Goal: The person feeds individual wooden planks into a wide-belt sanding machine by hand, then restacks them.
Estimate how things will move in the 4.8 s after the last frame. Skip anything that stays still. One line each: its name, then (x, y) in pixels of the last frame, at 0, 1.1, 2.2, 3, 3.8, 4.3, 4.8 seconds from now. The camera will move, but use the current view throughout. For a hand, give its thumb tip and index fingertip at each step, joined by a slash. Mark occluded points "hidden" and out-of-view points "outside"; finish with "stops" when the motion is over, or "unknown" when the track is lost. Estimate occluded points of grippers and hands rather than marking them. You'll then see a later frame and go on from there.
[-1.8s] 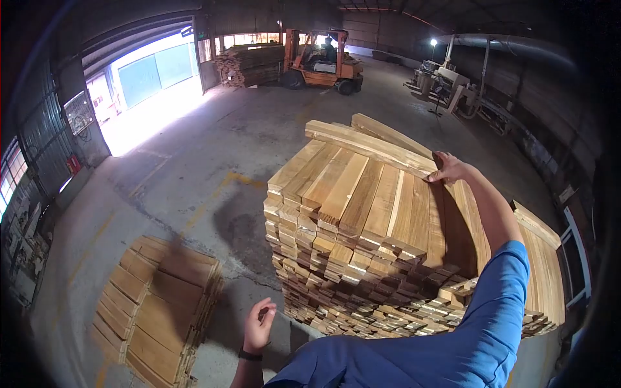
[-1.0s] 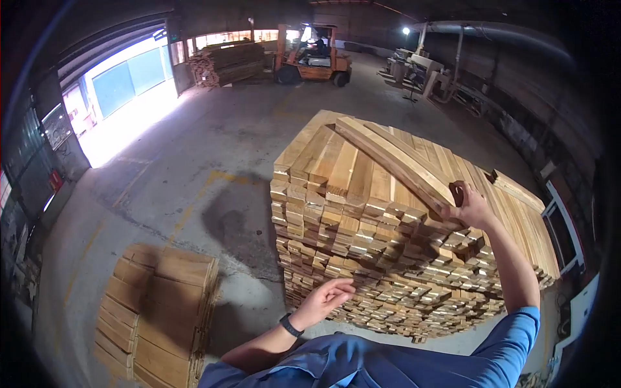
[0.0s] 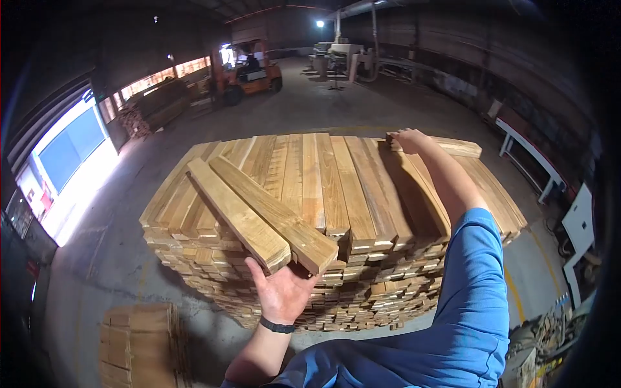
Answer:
pale thick wooden plank: (236, 211) (204, 226) (216, 256) hidden hidden hidden hidden
brown wooden plank: (272, 211) (195, 259) (246, 270) outside hidden hidden hidden
golden wooden plank: (441, 145) (394, 210) (410, 210) outside hidden hidden hidden
left hand: (243, 260)/(290, 233) (193, 265)/(242, 246) (213, 310)/(238, 283) unknown
right hand: (407, 147)/(392, 135) (421, 266)/(405, 246) (418, 289)/(414, 254) outside unknown

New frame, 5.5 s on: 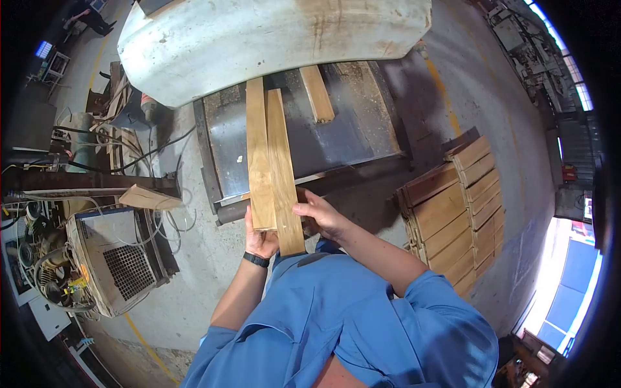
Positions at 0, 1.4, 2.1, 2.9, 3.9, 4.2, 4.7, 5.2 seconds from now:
pale thick wooden plank: (257, 155) (250, 168) (271, 151) (262, 104) hidden hidden hidden hidden
brown wooden plank: (281, 170) (285, 85) (285, 85) (285, 85) hidden hidden hidden hidden
left hand: (245, 205)/(274, 194) (242, 220)/(265, 216) (287, 221)/(262, 207) (260, 138)/(260, 118) (285, 103)/(286, 85) (383, 248)/(391, 241) (384, 385)/(391, 384) outside
right hand: (294, 204)/(285, 189) (288, 154)/(291, 131) (366, 216)/(368, 201) (388, 229)/(394, 217) (355, 293)/(364, 287) (336, 343)/(344, 340) (310, 386)/(314, 386) outside

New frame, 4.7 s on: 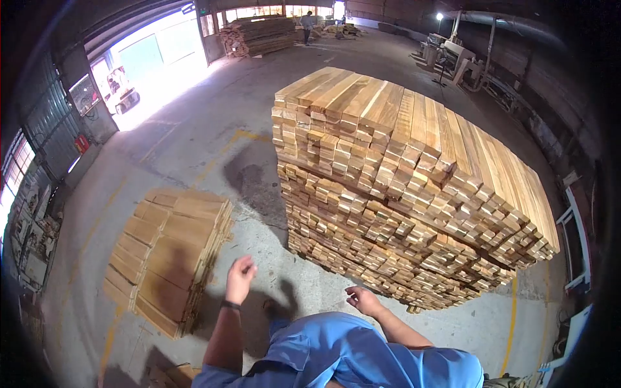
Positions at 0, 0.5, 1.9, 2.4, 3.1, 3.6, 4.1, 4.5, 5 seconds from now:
tan wooden plank: (376, 104) (376, 104) (376, 104) (374, 108) (378, 104) (377, 108) (378, 104) (385, 114) (400, 134)
wooden plank with white edge stripe: (390, 108) (390, 108) (390, 108) (388, 110) (392, 105) (392, 107) (391, 108) (401, 121) (410, 137)
honey-brown wooden plank: hidden (392, 108) (392, 108) (392, 108) (396, 96) (394, 97) (389, 98) (403, 117) hidden
light wooden plank: (303, 82) (303, 82) (303, 82) (302, 79) (312, 77) (315, 75) (307, 75) stops
left hand: (255, 268)/(249, 258) (271, 110)/(265, 92) (284, 88)/(288, 92) (288, 94)/(292, 86) (298, 78)/(300, 81) (314, 84)/(316, 79) (306, 88)/(307, 80) (306, 93)/(310, 83) (305, 93)/(308, 83)
right hand: (347, 301)/(346, 292) (323, 156)/(323, 130) (342, 122)/(348, 99) (360, 123)/(366, 105) (370, 100)/(379, 102) (363, 102)/(384, 99) (358, 108)/(381, 102) (372, 81)/(382, 87) (364, 75)/(373, 77)

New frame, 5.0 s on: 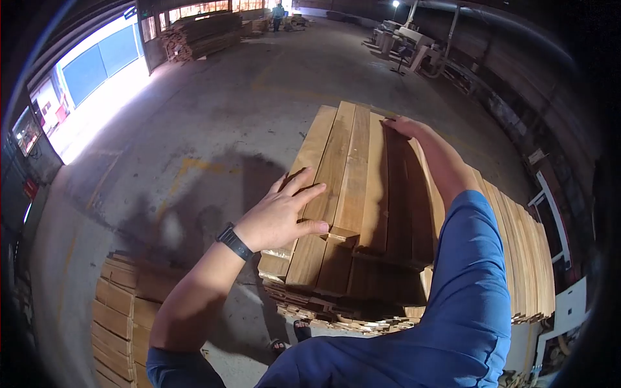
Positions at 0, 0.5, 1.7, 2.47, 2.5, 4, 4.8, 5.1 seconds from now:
tan wooden plank: (409, 189) (422, 224) (468, 290) (483, 284) (484, 286) hidden hidden hidden
wooden plank with white edge stripe: (438, 216) (441, 228) (480, 281) (500, 266) (500, 267) outside hidden hidden
honey-brown wooden plank: hidden hidden (500, 291) (522, 260) (522, 261) hidden hidden hidden
bunch of four wooden planks: (365, 177) (368, 206) (394, 264) (411, 277) (410, 277) hidden hidden hidden
light wooden plank: (309, 160) (303, 174) (311, 230) (299, 250) (299, 250) hidden hidden hidden
left hand: (325, 228)/(319, 185) (320, 258)/(320, 204) (306, 317)/(327, 288) (374, 357)/(391, 324) (375, 360)/(392, 328) outside unknown
right hand: (381, 121)/(390, 121) (385, 134)/(395, 131) (485, 331)/(489, 317) (504, 327)/(539, 308) (503, 328)/(538, 310) outside unknown

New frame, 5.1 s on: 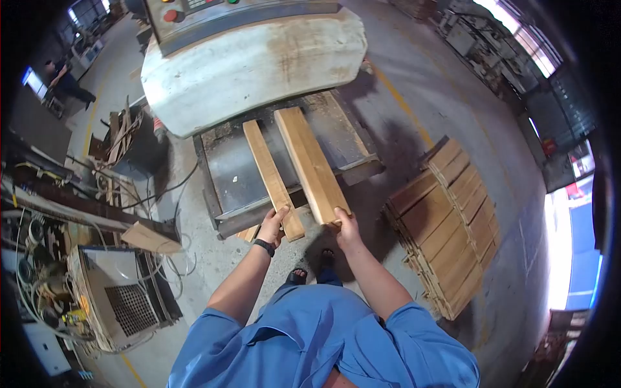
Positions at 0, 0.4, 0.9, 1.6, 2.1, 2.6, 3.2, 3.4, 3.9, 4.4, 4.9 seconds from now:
tan wooden plank: (271, 177) (275, 161) (264, 119) (257, 97) (257, 97) (257, 97) (257, 97) (257, 97) hidden hidden hidden
wooden plank with white edge stripe: (305, 168) (308, 162) (307, 159) (302, 155) (294, 160) (283, 151) (286, 143) (287, 145) (284, 147) (287, 157) (276, 130)
honey-brown wooden plank: (317, 164) (321, 158) (319, 156) (314, 156) (312, 160) (321, 146) (314, 145) (314, 146) (301, 127) (292, 111) (292, 110)
left hand: (285, 205)/(286, 205) (282, 209)/(263, 208) (267, 174)/(246, 162) (294, 171)/(278, 170) (312, 198)/(299, 204) (307, 203)/(285, 187) (310, 199)/(287, 178) (310, 217)/(295, 185) (302, 204)/(274, 193) (302, 210)/(301, 211) (295, 210)/(289, 210)
right hand: (337, 208)/(339, 204) (345, 204)/(347, 201) (340, 192)/(340, 196) (328, 191)/(327, 194) (322, 206)/(332, 200) (337, 206)/(338, 178) (337, 213)/(335, 187) (342, 216)/(335, 188) (320, 167)/(310, 144) (295, 150)/(291, 128) (298, 163)/(296, 134)

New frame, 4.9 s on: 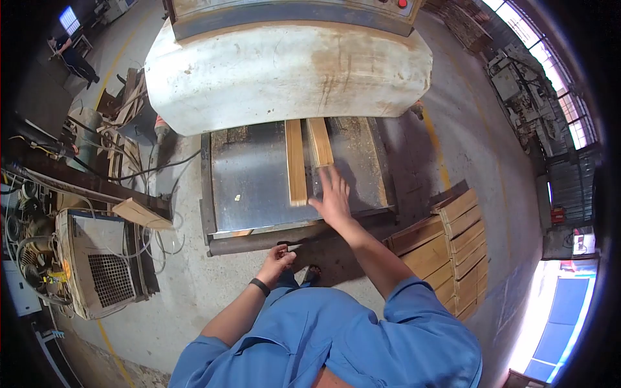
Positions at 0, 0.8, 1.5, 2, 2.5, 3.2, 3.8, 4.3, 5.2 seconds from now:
bunch of four wooden planks: hidden hidden outside outside outside outside outside outside (287, 222)
left hand: (294, 254)/(288, 246) (279, 237)/(279, 233) (364, 328)/(367, 324) outside outside outside outside outside (253, 253)/(266, 247)
right hand: (311, 206)/(317, 174) (317, 153)/(315, 150) (365, 366)/(371, 361) outside outside outside outside outside (320, 265)/(307, 257)

